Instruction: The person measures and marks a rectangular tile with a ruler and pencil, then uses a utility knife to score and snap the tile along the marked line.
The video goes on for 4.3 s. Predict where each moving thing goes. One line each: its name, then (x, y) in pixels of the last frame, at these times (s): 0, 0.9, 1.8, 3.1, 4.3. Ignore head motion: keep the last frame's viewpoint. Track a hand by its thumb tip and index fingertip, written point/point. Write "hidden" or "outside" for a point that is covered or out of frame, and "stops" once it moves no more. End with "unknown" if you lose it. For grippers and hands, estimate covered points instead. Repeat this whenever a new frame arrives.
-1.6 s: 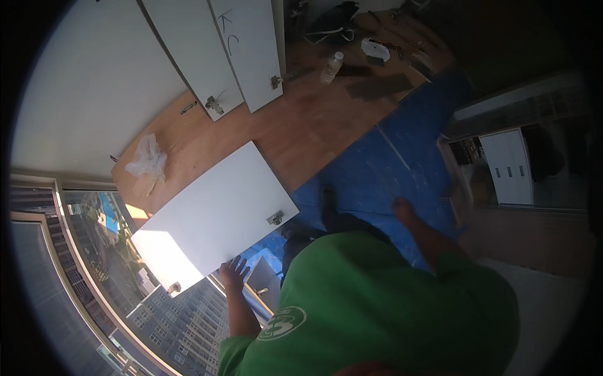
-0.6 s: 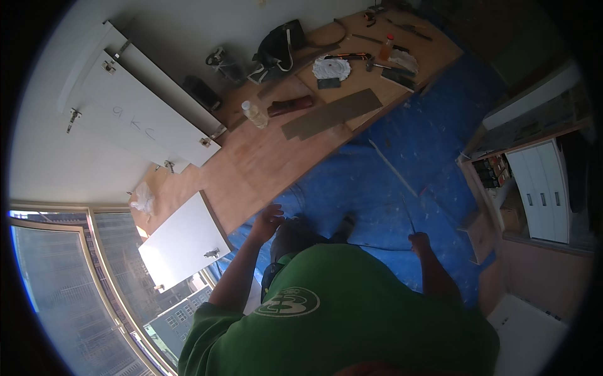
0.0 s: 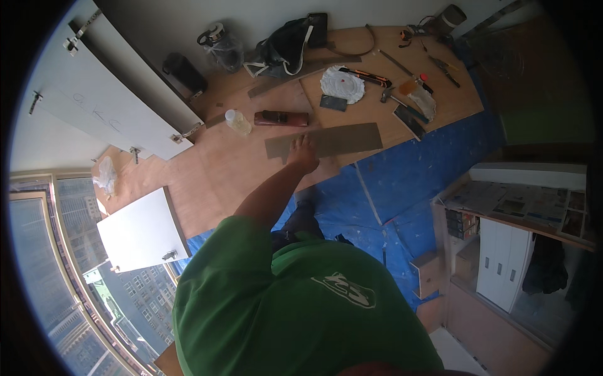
brown notched laminate tile strip: (325, 142) (242, 211) (178, 229) (181, 228) (189, 190)
steel ruler: (384, 257) (404, 180) (386, 196) (373, 188) (284, 158)
left hand: (316, 161)/(311, 138) (248, 244)/(243, 240) (179, 250)/(176, 253) (182, 246)/(181, 250) (189, 214)/(192, 209)
right hand: (377, 290)/(380, 290) (411, 190)/(414, 195) (396, 216)/(400, 221) (384, 204)/(386, 212) (291, 186)/(294, 188)

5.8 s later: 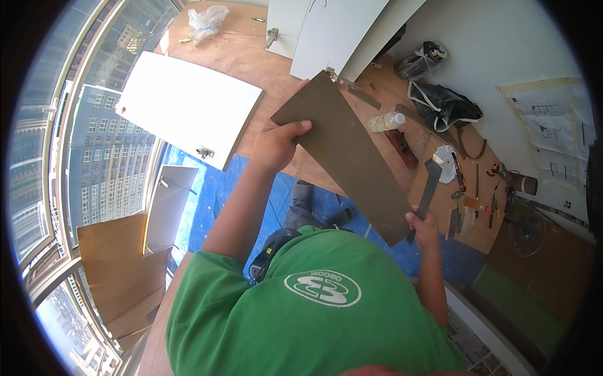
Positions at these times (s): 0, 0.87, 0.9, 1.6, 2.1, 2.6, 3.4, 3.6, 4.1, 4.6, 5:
brown notched laminate tile strip: (351, 157) (393, 218) (397, 214) (393, 193) (348, 176) (351, 180) (361, 185) stops
steel ruler: (426, 197) (471, 184) (475, 188) (480, 192) (410, 184) (367, 181) (353, 173) (352, 173) (356, 175) stops
left hand: (306, 121)/(308, 86) (348, 250)/(365, 247) (346, 248)/(361, 244) (342, 189)/(350, 183) (308, 172)/(311, 174) (309, 170)/(299, 177) (326, 178)/(323, 167) (328, 172)/(328, 159) (330, 168)/(333, 158) stops
right hand: (407, 214)/(407, 210) (440, 191)/(441, 188) (444, 192)/(445, 189) (450, 203)/(451, 197) (407, 208)/(411, 201) (382, 201)/(385, 189) (386, 196)/(388, 182) (385, 194)/(386, 183) (387, 194)/(389, 190) stops

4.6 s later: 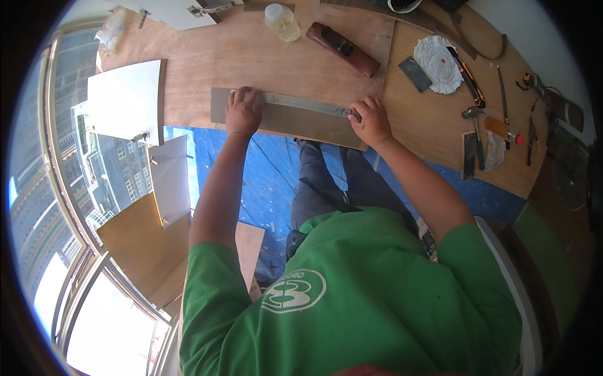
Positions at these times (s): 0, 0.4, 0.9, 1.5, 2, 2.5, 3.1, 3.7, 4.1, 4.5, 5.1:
brown notched laminate tile strip: (289, 117) (289, 117) (289, 117) (289, 117) (289, 117) (293, 124) (295, 126) (280, 127) (275, 120) (189, 110) (275, 85)
steel ruler: (295, 102) (295, 102) (295, 103) (297, 103) (297, 101) (297, 110) (301, 108) (283, 114) (284, 104) (310, 69) (364, 91)
left hand: (260, 103)/(258, 91) (261, 102)/(260, 91) (262, 103)/(261, 92) (260, 105)/(263, 89) (259, 104)/(262, 91) (261, 115)/(266, 104) (261, 119)/(269, 109) (261, 143)/(254, 147) (267, 130)/(264, 133) (191, 128)/(189, 119) (301, 88)/(312, 82)
right hand: (352, 116)/(354, 110) (352, 117)/(353, 109) (351, 118)/(354, 109) (355, 121)/(360, 109) (380, 128)/(385, 119) (337, 154)/(333, 154) (339, 139)/(338, 140) (325, 118)/(323, 107) (329, 111)/(329, 104) (353, 108)/(356, 98) (378, 143)/(383, 131)

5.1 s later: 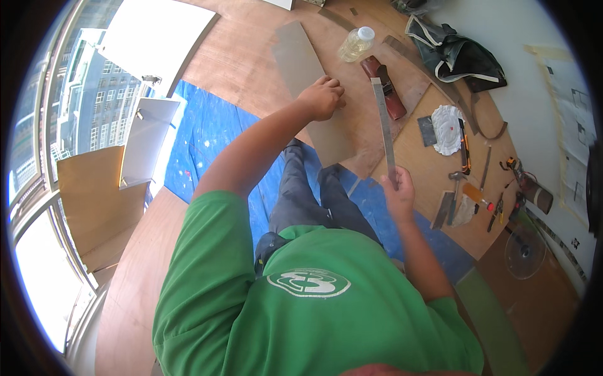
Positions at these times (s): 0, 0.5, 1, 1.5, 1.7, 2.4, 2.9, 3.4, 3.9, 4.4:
steel ruler: (385, 130) (351, 124) (342, 117) (310, 119) (312, 122) (310, 116) stops
left hand: (331, 105)/(341, 103) (317, 162)/(334, 134) (323, 151)/(319, 120) (306, 124)/(314, 108) (305, 123)/(311, 110) (300, 113)/(306, 97) (300, 111)/(305, 99) stops
right hand: (382, 176)/(388, 168) (356, 166)/(363, 154) (358, 155)/(365, 140) (340, 149)/(342, 139) (352, 164)/(354, 156) (345, 163)/(349, 155) stops

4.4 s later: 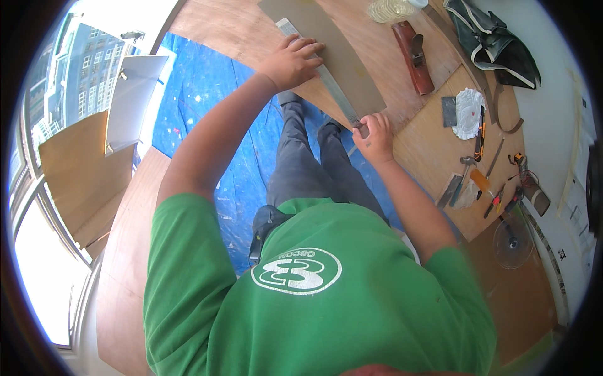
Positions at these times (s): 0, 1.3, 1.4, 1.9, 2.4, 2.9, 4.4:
left hand: (314, 73)/(320, 61) (284, 32)/(295, 29) (286, 31)/(295, 29) (288, 30)/(296, 26) (288, 31)/(296, 26) (287, 30)/(296, 25) (292, 31)/(296, 29)

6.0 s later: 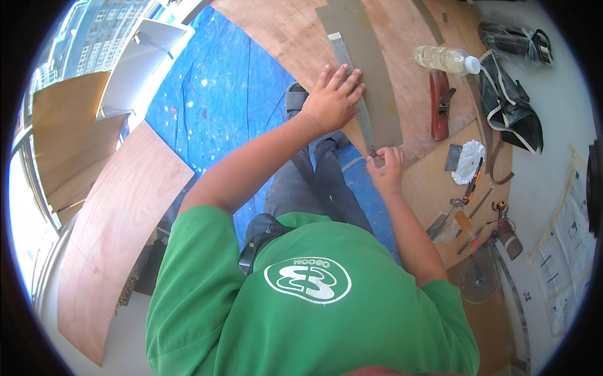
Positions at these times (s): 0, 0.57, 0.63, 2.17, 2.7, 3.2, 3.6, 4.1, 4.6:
steel ruler: (357, 95) (369, 107) (367, 106) (371, 110) stops
left hand: (354, 111)/(363, 86) (354, 117)/(347, 74) (351, 116)/(343, 70) unknown
right hand: (370, 159)/(379, 155) (362, 158)/(371, 155) (359, 156)/(368, 153) (353, 206)/(346, 212) (366, 250)/(364, 251) (372, 254)/(370, 247) (374, 243)/(375, 235) (375, 268)/(374, 264) (382, 275)/(388, 267)

